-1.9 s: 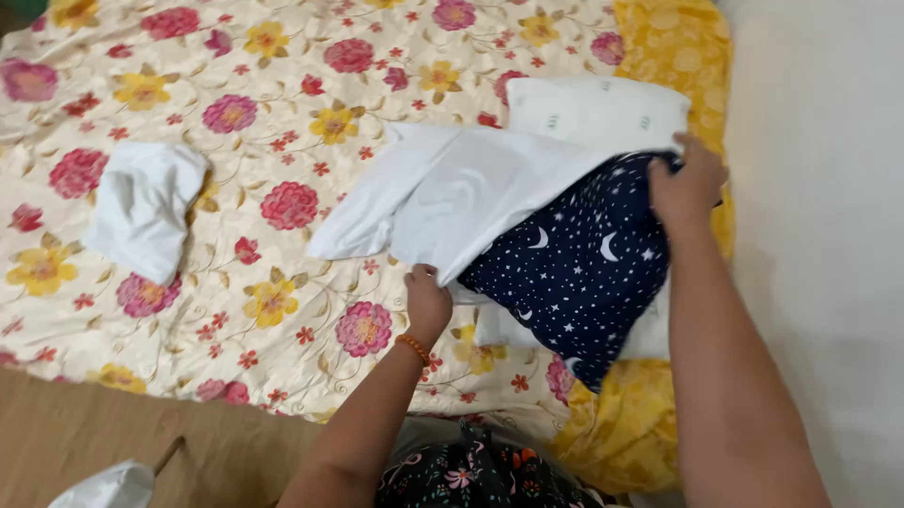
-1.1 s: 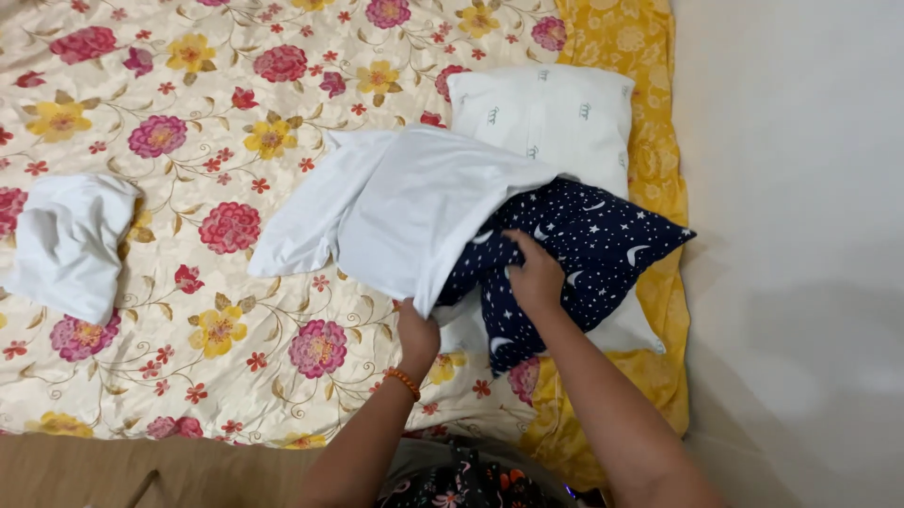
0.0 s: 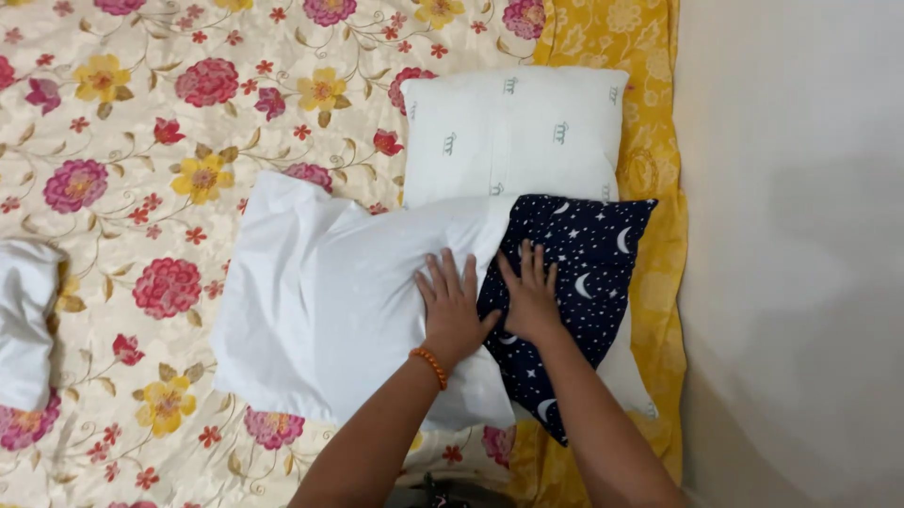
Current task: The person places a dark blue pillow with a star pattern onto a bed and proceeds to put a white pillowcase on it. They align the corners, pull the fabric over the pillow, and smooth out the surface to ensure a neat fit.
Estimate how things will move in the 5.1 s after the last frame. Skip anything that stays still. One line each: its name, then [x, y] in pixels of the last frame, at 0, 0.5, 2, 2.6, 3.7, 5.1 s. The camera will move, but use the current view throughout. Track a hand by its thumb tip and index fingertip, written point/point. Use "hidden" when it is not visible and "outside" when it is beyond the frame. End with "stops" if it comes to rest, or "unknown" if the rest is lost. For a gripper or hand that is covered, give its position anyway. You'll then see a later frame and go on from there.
dark blue star-patterned pillow: [568, 282] [562, 296] [571, 321] [558, 397] [396, 378] [424, 372]
white pillowcase: [367, 303] [362, 320] [380, 330] [360, 393] [193, 344] [224, 352]
left hand: [498, 312]/[466, 254] [487, 306]/[463, 257] [330, 358]/[317, 347] [251, 375]/[293, 353] [302, 396]/[311, 379] [396, 354]/[373, 323]
right hand: [496, 312]/[500, 250] [497, 310]/[493, 258] [508, 323]/[513, 306] [508, 398]/[509, 349] [336, 399]/[344, 385] [442, 341]/[453, 306]

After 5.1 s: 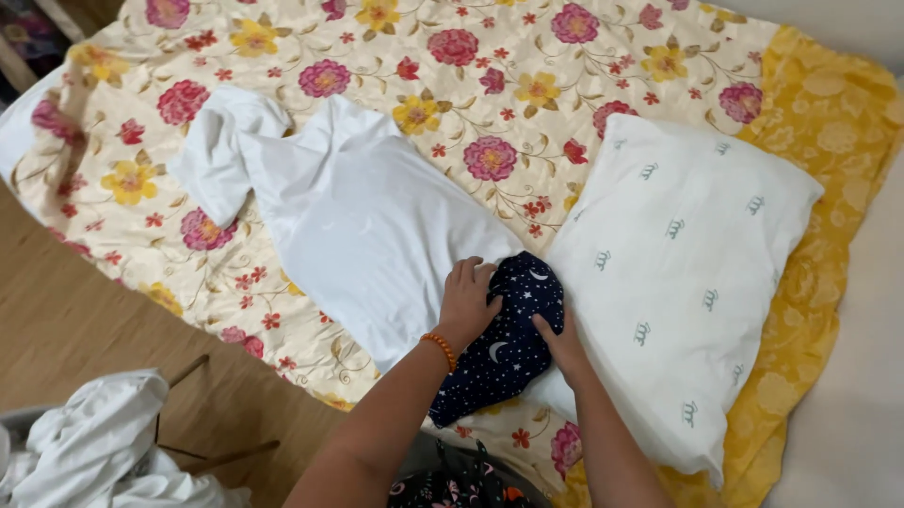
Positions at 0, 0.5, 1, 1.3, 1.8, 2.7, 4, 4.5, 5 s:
dark blue star-patterned pillow: [508, 332] [508, 334] [473, 347] [471, 380] [517, 356] [523, 321] [569, 344] [527, 362] [508, 397]
white pillowcase: [374, 226] [391, 221] [367, 213] [375, 226] [404, 230] [385, 232] [357, 242] [385, 271] [391, 271]
left hand: [498, 300]/[493, 265] [478, 285]/[483, 254] [489, 249]/[480, 250] [541, 272]/[530, 284] [501, 325]/[518, 285] [380, 344]/[371, 328] [505, 259]/[506, 233] [514, 304]/[507, 277] [507, 318]/[523, 281]
right hand: [534, 315]/[553, 294] [522, 333]/[561, 299] [495, 347]/[507, 306] [488, 343]/[499, 318] [558, 312]/[593, 304] [468, 363]/[456, 325] [577, 316]/[585, 296] [572, 313]/[586, 300] [477, 354]/[517, 293]

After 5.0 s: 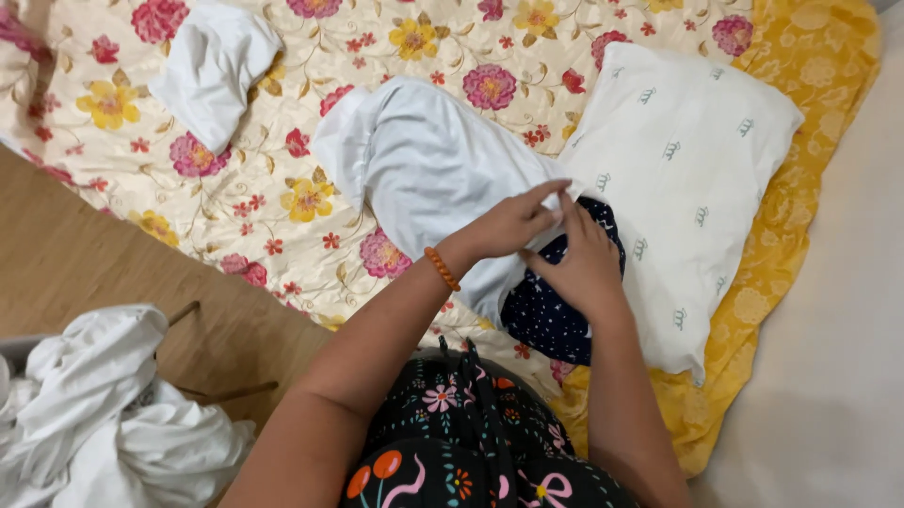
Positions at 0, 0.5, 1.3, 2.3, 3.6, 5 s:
dark blue star-patterned pillow: [558, 294] [554, 307] [568, 307] [607, 297] [658, 264] [643, 263]
white pillowcase: [438, 176] [453, 196] [451, 194] [487, 218] [495, 197] [472, 184]
left hand: [557, 217]/[568, 184] [388, 136]/[381, 84] [378, 52]/[368, 60] [432, 111]/[435, 121] [399, 220]/[395, 207] [455, 225]/[444, 187]
right hand: [526, 255]/[566, 192] [575, 245]/[564, 223] [629, 226]/[616, 213] [636, 218]/[616, 210] [554, 229]/[567, 212] [532, 234]/[543, 217]

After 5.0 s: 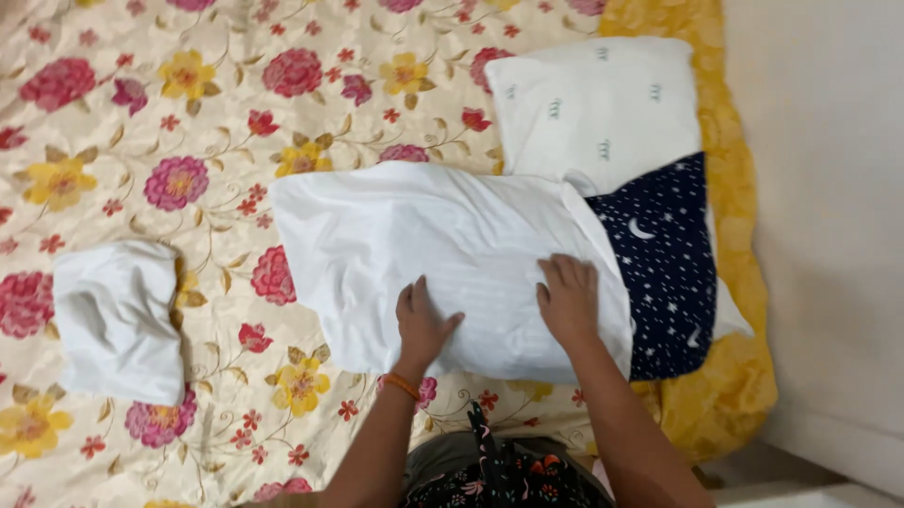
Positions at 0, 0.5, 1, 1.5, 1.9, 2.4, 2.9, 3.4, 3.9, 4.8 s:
dark blue star-patterned pillow: [661, 261] [644, 248] [531, 277] [500, 287] [510, 290] [495, 301] [584, 265] [582, 271] [584, 273] [591, 266]
white pillowcase: [452, 265] [443, 251] [360, 282] [298, 320] [322, 317] [294, 353] [383, 351] [391, 336] [391, 320] [423, 319]
left hand: [458, 311]/[424, 279] [416, 302]/[400, 314] [280, 338]/[259, 329] [349, 386]/[333, 369] [449, 376]/[435, 351] [437, 345]/[433, 345] [553, 350]/[538, 348] [387, 360]/[379, 344] [363, 354]/[359, 352] [403, 363]/[405, 350]
right hand: [540, 284]/[541, 262] [580, 328]/[596, 295] [500, 339]/[509, 330] [509, 326]/[512, 307] [525, 333]/[535, 296] [542, 329]/[514, 302] [557, 309]/[556, 289] [541, 305]/[538, 305] [549, 316]/[546, 319] [554, 301]/[547, 301]

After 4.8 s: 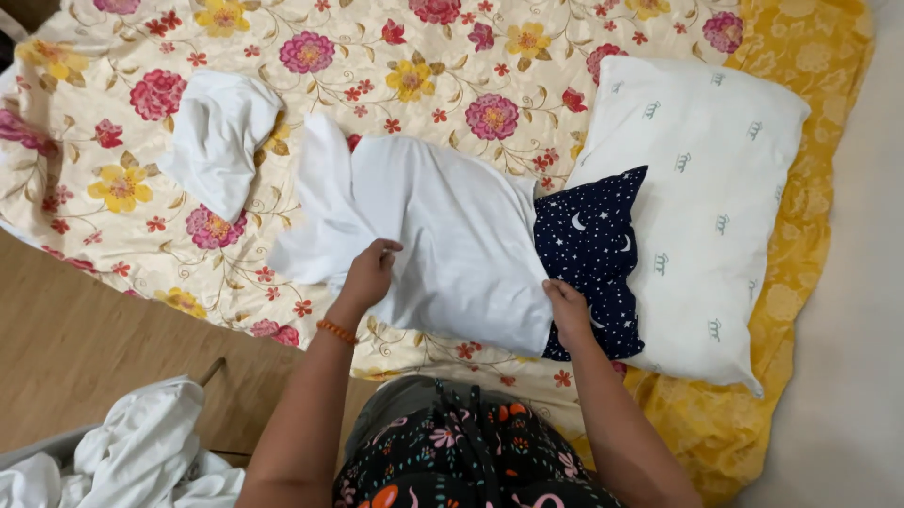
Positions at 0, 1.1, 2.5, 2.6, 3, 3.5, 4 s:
dark blue star-patterned pillow: [590, 257] [611, 245] [605, 249] [601, 249] [607, 231] [606, 224] [587, 244]
white pillowcase: [424, 237] [436, 231] [439, 207] [440, 208] [444, 219] [448, 225] [433, 234]
left hand: [389, 256]/[396, 249] [358, 239]/[361, 230] [408, 293]/[407, 276] [415, 301]/[413, 275] [415, 304]/[415, 272] [385, 321]/[358, 279] [373, 295]/[369, 289]
right hand: [546, 283]/[541, 285] [591, 218]/[588, 210] [525, 309]/[540, 312] [521, 307]/[535, 310] [608, 299]/[616, 303] [590, 297]/[603, 290] [582, 300]/[581, 306]

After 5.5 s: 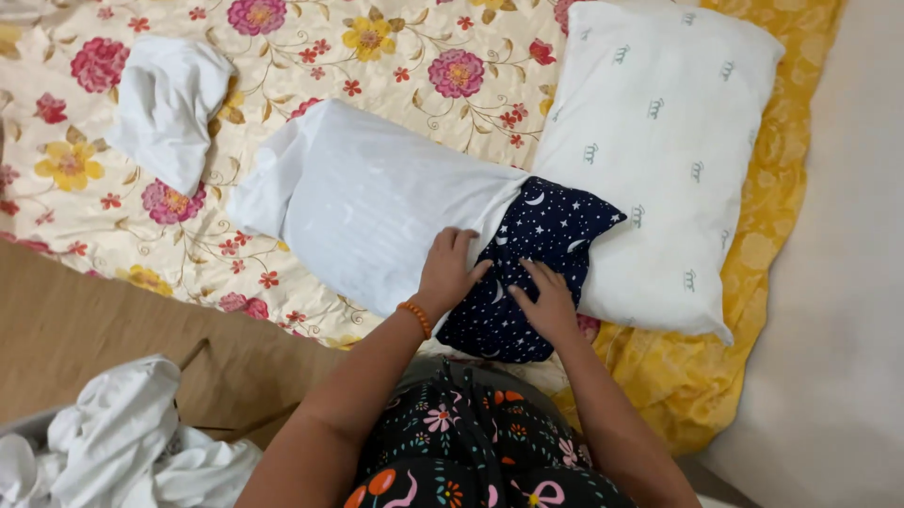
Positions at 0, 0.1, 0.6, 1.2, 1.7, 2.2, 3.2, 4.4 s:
dark blue star-patterned pillow: [530, 261] [525, 265] [512, 285] [538, 324] [528, 285] [523, 234] [518, 198] [582, 217]
white pillowcase: [381, 205] [378, 202] [378, 203] [424, 201] [402, 186] [383, 178] [367, 197] [419, 225]
left hand: [485, 265]/[473, 236] [489, 252]/[478, 219] [482, 229]/[479, 202] [558, 261]/[565, 231] [458, 288]/[441, 245] [422, 282]/[414, 278] [455, 293]/[455, 296] [329, 281]/[356, 281]
right hand: [511, 290]/[524, 258] [531, 270]/[544, 246] [538, 258]/[564, 215] [570, 242]/[582, 221] [575, 178]/[563, 156] [501, 285]/[537, 233] [494, 248]/[492, 233] [580, 278]/[592, 273]

